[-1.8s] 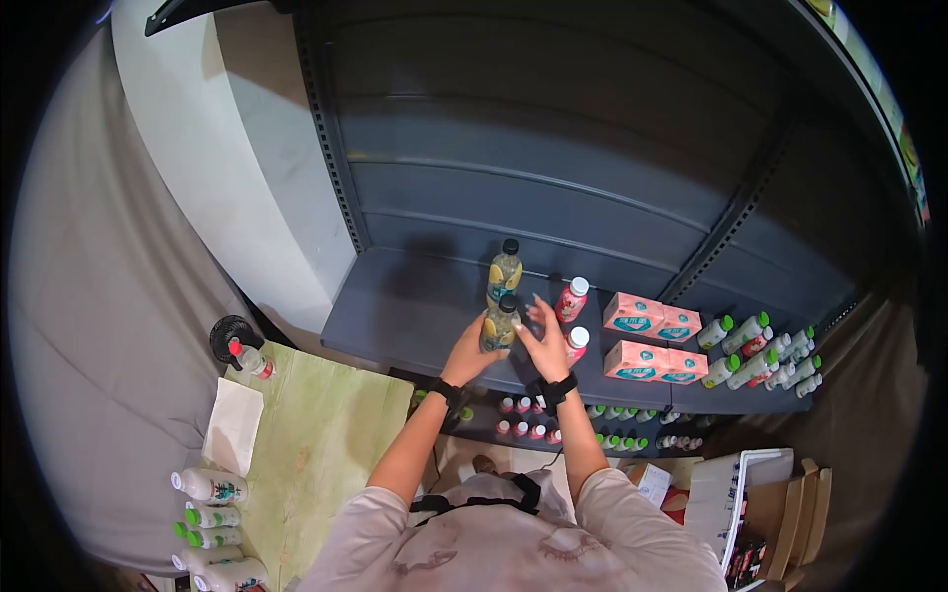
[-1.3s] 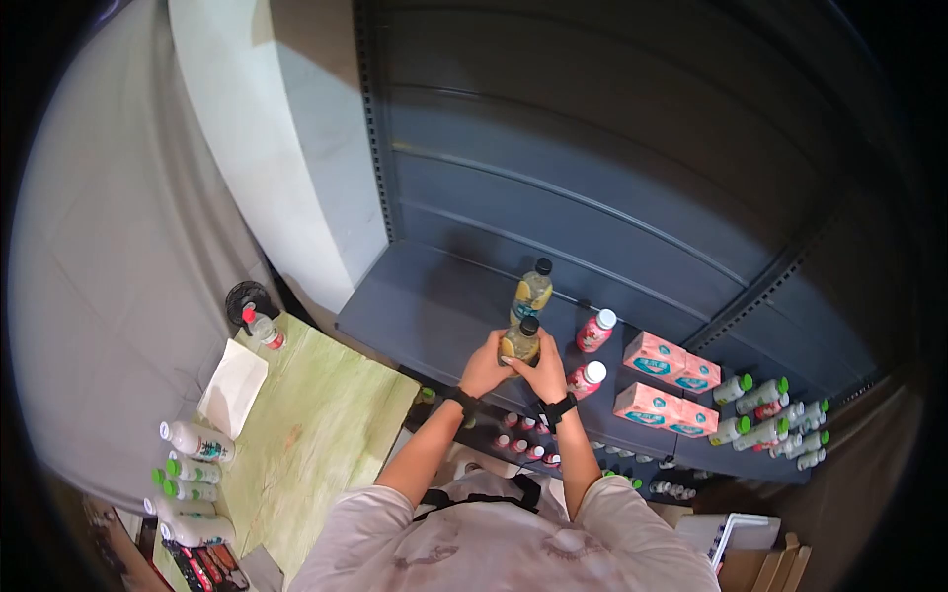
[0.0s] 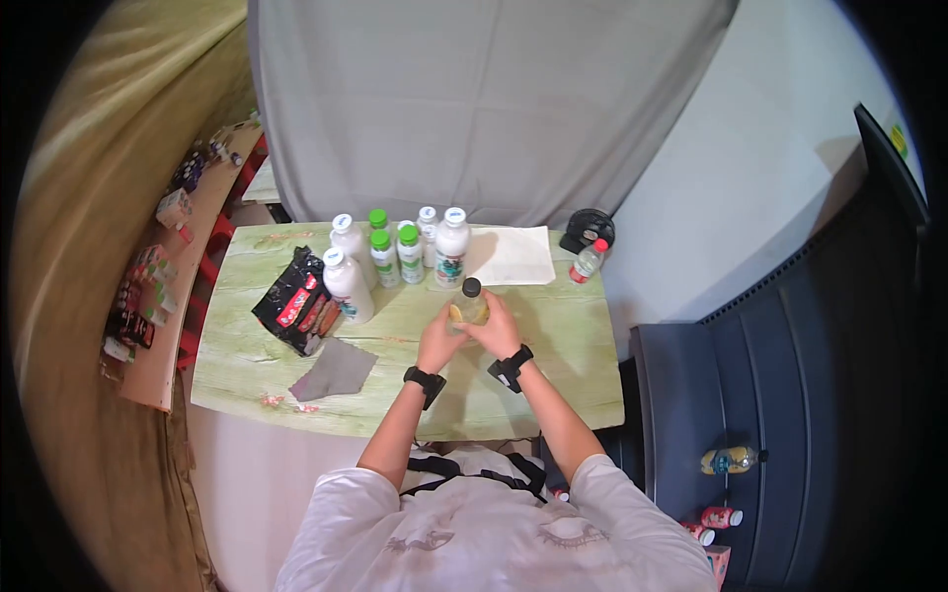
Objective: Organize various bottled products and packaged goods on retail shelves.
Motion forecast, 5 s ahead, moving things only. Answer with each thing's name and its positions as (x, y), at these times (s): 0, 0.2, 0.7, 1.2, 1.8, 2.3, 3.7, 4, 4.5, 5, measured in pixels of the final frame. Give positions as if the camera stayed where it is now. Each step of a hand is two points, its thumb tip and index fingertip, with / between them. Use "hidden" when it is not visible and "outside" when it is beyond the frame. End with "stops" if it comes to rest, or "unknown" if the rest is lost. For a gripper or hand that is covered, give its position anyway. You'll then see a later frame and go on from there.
yellow drink bottle with black cap: (470, 305) (426, 297) (386, 288) stops
yellow drink bottle with black cap: (730, 460) (730, 460) (730, 460) (730, 460) (730, 460) (730, 460) (735, 454) (724, 443) (647, 353) (484, 292)
left hand: (470, 330)/(452, 296) (428, 323)/(409, 294) (389, 310)/(369, 289) (384, 310)/(368, 291) (441, 332)/(430, 310) (581, 388)/(587, 368) (731, 463)/(738, 447) (719, 450)/(726, 434) (642, 367)/(642, 342) (483, 311)/(468, 287)
right hand: (459, 325)/(480, 290) (418, 317)/(436, 282) (379, 304)/(392, 269) (377, 295)/(389, 263) (427, 309)/(437, 284) (603, 373)/(610, 363) (733, 460)/(754, 464) (722, 450)/(745, 449) (644, 364)/(675, 348) (473, 308)/(501, 279)

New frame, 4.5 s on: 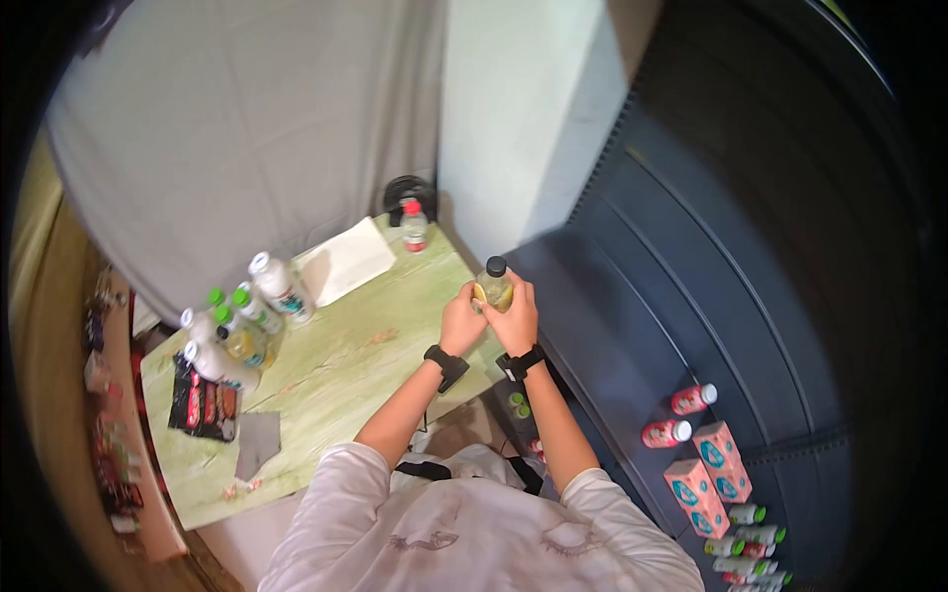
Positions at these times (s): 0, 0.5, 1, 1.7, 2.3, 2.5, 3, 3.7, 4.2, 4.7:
yellow drink bottle with black cap: (493, 287) (316, 313) (274, 333) (268, 327) stops
pink bottle with white cap: (665, 434) (665, 434) (665, 434) (665, 434) (665, 434) (665, 434) (665, 434) (669, 434) (640, 413) (451, 350)
left hand: (488, 305)/(476, 281) (316, 332)/(297, 317) (277, 350)/(259, 342) (274, 348)/(256, 342) (272, 357)/(261, 351) (295, 351)/(291, 343) (534, 354)/(539, 342) (662, 446)/(675, 419) (634, 426)/(638, 402) (452, 371)/(437, 343)
right hand: (481, 303)/(509, 270) (303, 334)/(316, 296) (267, 351)/(267, 319) (260, 343)/(260, 310) (261, 344)/(260, 307) (284, 345)/(284, 311) (526, 328)/(536, 305) (667, 438)/(689, 430) (632, 422)/(658, 410) (443, 369)/(461, 335)

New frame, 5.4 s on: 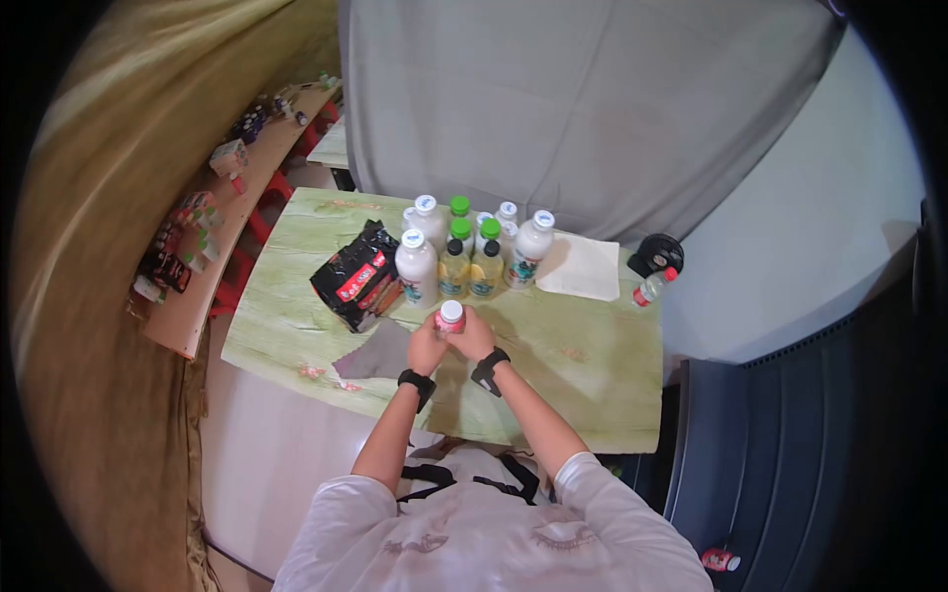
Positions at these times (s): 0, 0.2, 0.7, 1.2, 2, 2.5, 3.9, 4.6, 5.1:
pink bottle with white cap: (720, 561) (720, 561) (720, 561) (720, 561) (720, 561) (722, 561) (689, 422) (506, 316) (468, 303)
left hand: (451, 336)/(439, 312) (438, 327)/(424, 310) (439, 325)/(429, 308) (486, 344)/(475, 339) (680, 523)/(685, 516) (711, 564)/(723, 555) (683, 434)/(689, 412) (504, 334)/(496, 307) (460, 325)/(453, 327)
right hand: (442, 333)/(457, 307) (430, 322)/(445, 297) (432, 317)/(451, 288) (485, 327)/(504, 303) (704, 533)/(715, 536) (717, 567)/(727, 577) (689, 431)/(705, 415) (499, 331)/(513, 304) (460, 314)/(473, 290)

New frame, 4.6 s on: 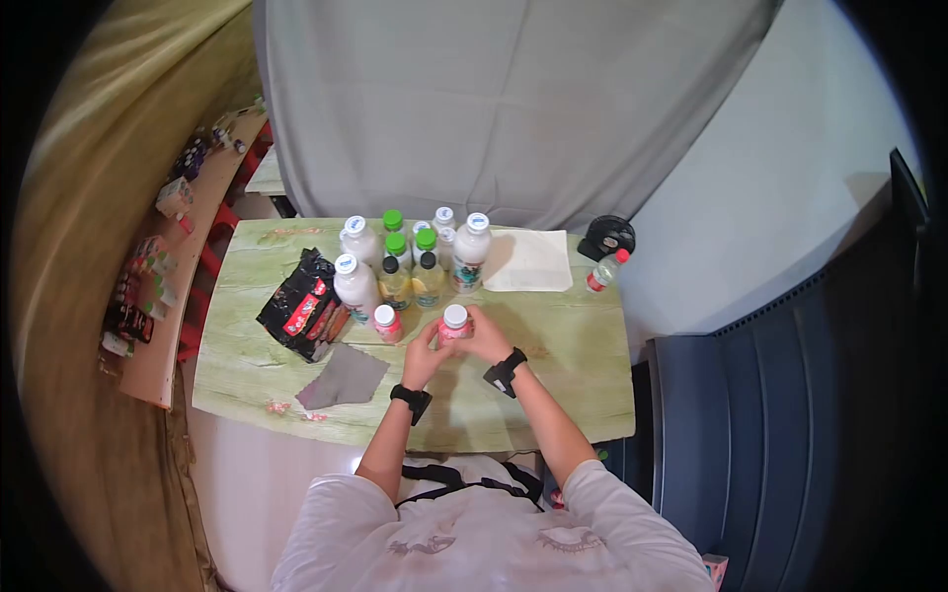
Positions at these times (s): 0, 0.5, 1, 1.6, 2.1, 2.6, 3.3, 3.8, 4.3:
pink bottle with white cap: (453, 326) (415, 317) stops
pink tissue pack: outside outside outside outside outside outside (682, 514) (567, 386) (484, 318)
left hand: (453, 345)/(442, 318) (410, 341)/(404, 343) (434, 350)/(432, 353) (601, 436)/(601, 433) (679, 569)/(690, 559) outside/(706, 583) (679, 518)/(694, 497) (557, 398)/(556, 369) (469, 328)/(461, 301)
right hand: (447, 343)/(458, 313) (409, 330)/(417, 304) (420, 335)/(434, 298) (608, 414)/(626, 400) (703, 566)/(719, 564) outside (688, 534)/(709, 519) (583, 412)/(596, 387) (493, 332)/(505, 309)

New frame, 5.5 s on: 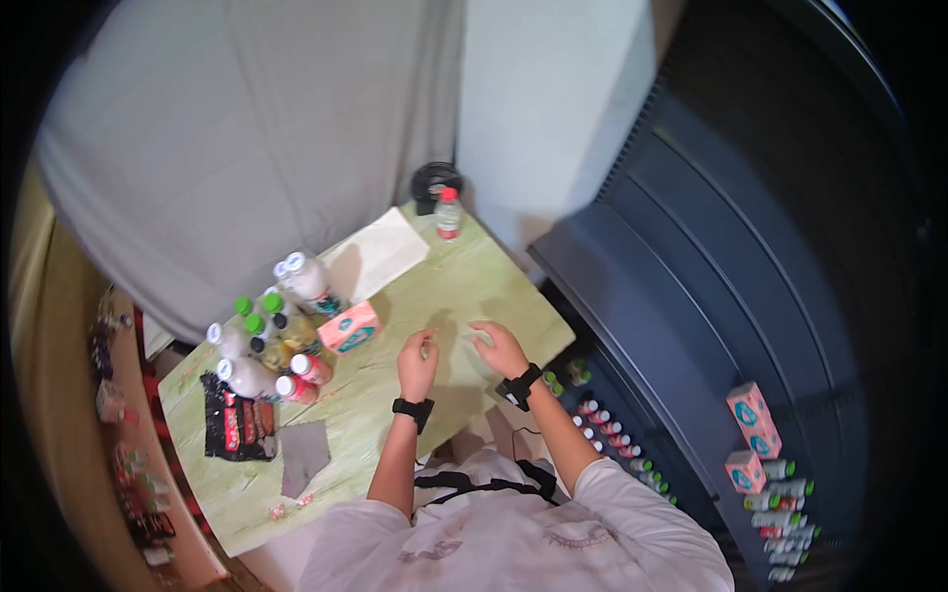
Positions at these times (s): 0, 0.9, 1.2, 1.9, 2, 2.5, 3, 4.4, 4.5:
pink tissue pack: (745, 474) (750, 478) (737, 470) (744, 441) (744, 425) (621, 339) (399, 353) (350, 356) (350, 356)
left hand: (432, 346)/(431, 332) (733, 442)/(739, 433) (743, 467)/(755, 449) (745, 448)/(750, 428) (741, 432)/(745, 410) (610, 363)/(602, 345) (384, 373)/(368, 360) (361, 372)/(359, 369) (365, 371)/(361, 368)
right hand: (472, 338)/(472, 326) (762, 453)/(768, 447) (761, 483)/(770, 478) (769, 454)/(771, 452) (770, 438)/(773, 434) (653, 348)/(664, 330) (416, 354)/(418, 329) (378, 366)/(376, 340) (391, 368)/(391, 344)

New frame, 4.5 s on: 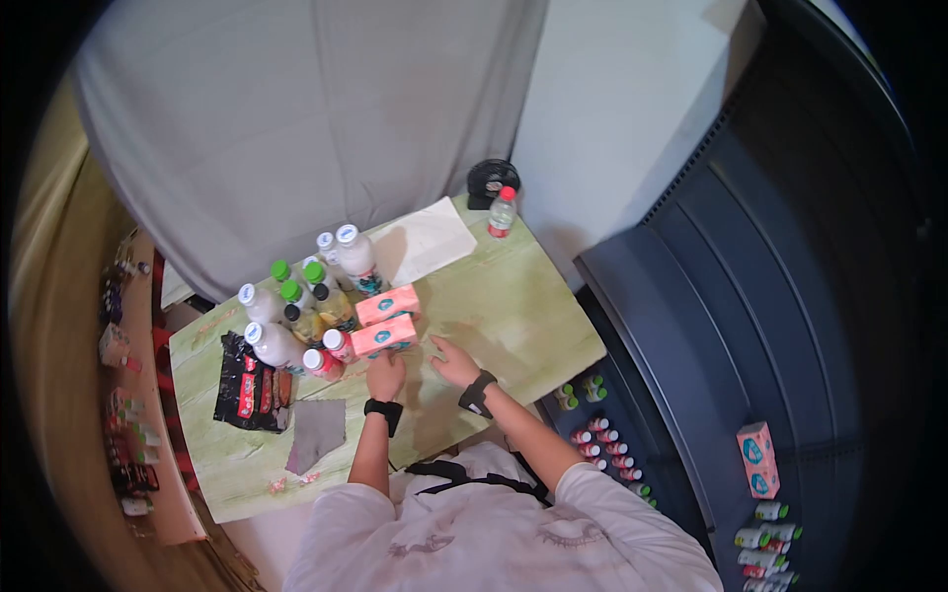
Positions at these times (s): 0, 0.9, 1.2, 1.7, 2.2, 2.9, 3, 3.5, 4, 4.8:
pink tissue pack: (755, 445) (755, 445) (754, 446) (758, 445) (752, 442) (711, 365) (680, 348) (498, 314) (451, 318) (442, 314)
left hand: (399, 356)/(394, 352) (717, 439)/(716, 434) (750, 447)/(756, 433) (761, 447)/(769, 426) (751, 444)/(763, 423) (707, 388)/(706, 353) (675, 374)/(673, 337) (482, 333)/(473, 310) (441, 344)/(416, 314) (441, 349)/(437, 331)
right hand: (428, 357)/(430, 333) (743, 454)/(750, 446) (761, 471)/(768, 467) (763, 461)/(775, 460) (755, 455)/(760, 455) (729, 390)/(741, 375) (701, 375)/(714, 355) (517, 331)/(528, 311) (460, 319)/(467, 306) (455, 309)/(465, 302)

